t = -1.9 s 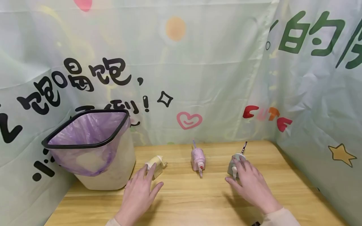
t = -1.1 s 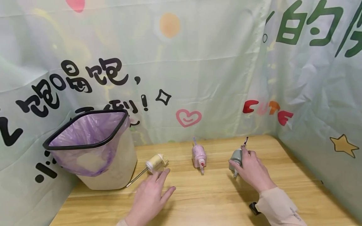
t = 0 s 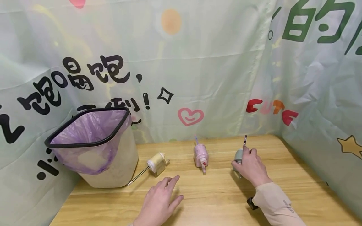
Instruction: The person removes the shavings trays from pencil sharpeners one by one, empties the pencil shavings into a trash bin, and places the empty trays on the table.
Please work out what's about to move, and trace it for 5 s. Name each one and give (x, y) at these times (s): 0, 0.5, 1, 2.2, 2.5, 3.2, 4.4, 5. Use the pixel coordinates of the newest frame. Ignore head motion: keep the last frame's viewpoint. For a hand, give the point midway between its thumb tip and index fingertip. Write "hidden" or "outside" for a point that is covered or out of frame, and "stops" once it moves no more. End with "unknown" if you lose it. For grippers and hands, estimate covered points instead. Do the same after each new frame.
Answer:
grey-green pencil sharpener with blue pencil: (239, 158) (240, 157) (240, 159) (244, 162) (246, 163) (251, 166) (231, 173) (223, 177)
right hand: (243, 155) (243, 154) (244, 156) (251, 163) (253, 164) (258, 167) (236, 174) (227, 177)

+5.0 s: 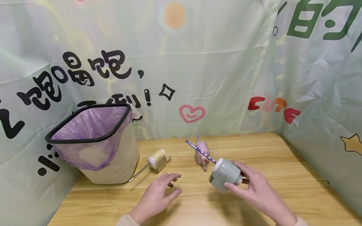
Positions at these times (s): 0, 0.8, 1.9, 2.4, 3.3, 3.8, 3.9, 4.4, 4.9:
grey-green pencil sharpener with blue pencil: (226, 175) (215, 185) (208, 194) (207, 197) (205, 199) (203, 197) stops
left hand: (184, 185) (188, 188) (193, 199) (198, 202) (200, 203) (200, 201) stops
right hand: (229, 175) (218, 183) (210, 193) (208, 196) (206, 199) (207, 197) stops

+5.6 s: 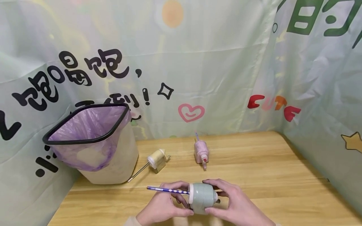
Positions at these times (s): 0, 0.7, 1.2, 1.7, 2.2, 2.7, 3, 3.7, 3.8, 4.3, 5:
grey-green pencil sharpener with blue pencil: (202, 198) (201, 199) (202, 199) (203, 198) (204, 198) (207, 194) (208, 194) (216, 185) (218, 183) (225, 174) (234, 165)
clear grey shavings tray: hidden hidden hidden hidden hidden (191, 199) (191, 198) (192, 192) (192, 191) (191, 190) (189, 188)
left hand: (198, 201) (197, 203) (198, 202) (198, 202) (197, 202) (195, 199) (194, 198) (190, 194) (190, 193) (189, 192) (188, 189)
right hand: (206, 197) (205, 198) (206, 198) (207, 198) (208, 197) (210, 194) (211, 193) (219, 185) (221, 183) (229, 175) (240, 164)

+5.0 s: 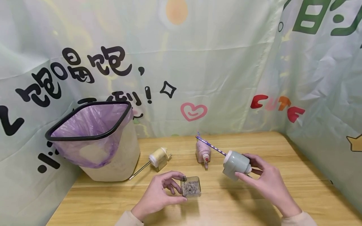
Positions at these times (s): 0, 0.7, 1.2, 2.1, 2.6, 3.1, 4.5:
grey-green pencil sharpener with blue pencil: (236, 165) (249, 162) (253, 163) (256, 166) (256, 166) (257, 165) (256, 169)
clear grey shavings tray: (191, 187) (191, 187) (191, 187) (191, 187) (190, 187) (187, 185) (145, 169)
left hand: (189, 189) (189, 189) (189, 189) (189, 189) (188, 189) (186, 187) (142, 173)
right hand: (242, 165) (257, 165) (260, 166) (264, 168) (263, 167) (262, 165) (248, 147)

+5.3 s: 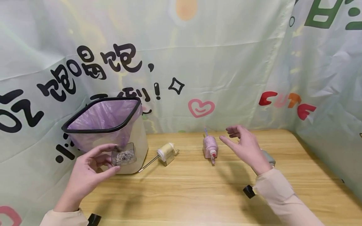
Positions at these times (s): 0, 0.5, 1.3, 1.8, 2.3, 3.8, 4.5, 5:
clear grey shavings tray: (123, 154) (110, 147) (96, 138) (88, 129) (86, 124) (83, 116) (84, 115) (88, 113)
left hand: (119, 159) (106, 151) (91, 141) (82, 133) (81, 128) (78, 118) (80, 116) (85, 114)
right hand: (228, 134) (213, 129) (184, 122) (164, 120) (147, 117) (127, 119) stops

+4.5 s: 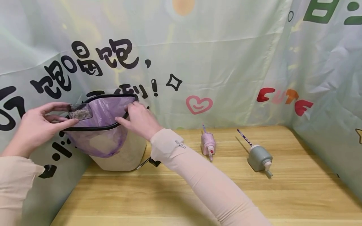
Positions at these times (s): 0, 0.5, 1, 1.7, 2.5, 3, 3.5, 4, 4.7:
left hand: (76, 114) (81, 111) (81, 110) (83, 109) (84, 112) (85, 112) (89, 112) stops

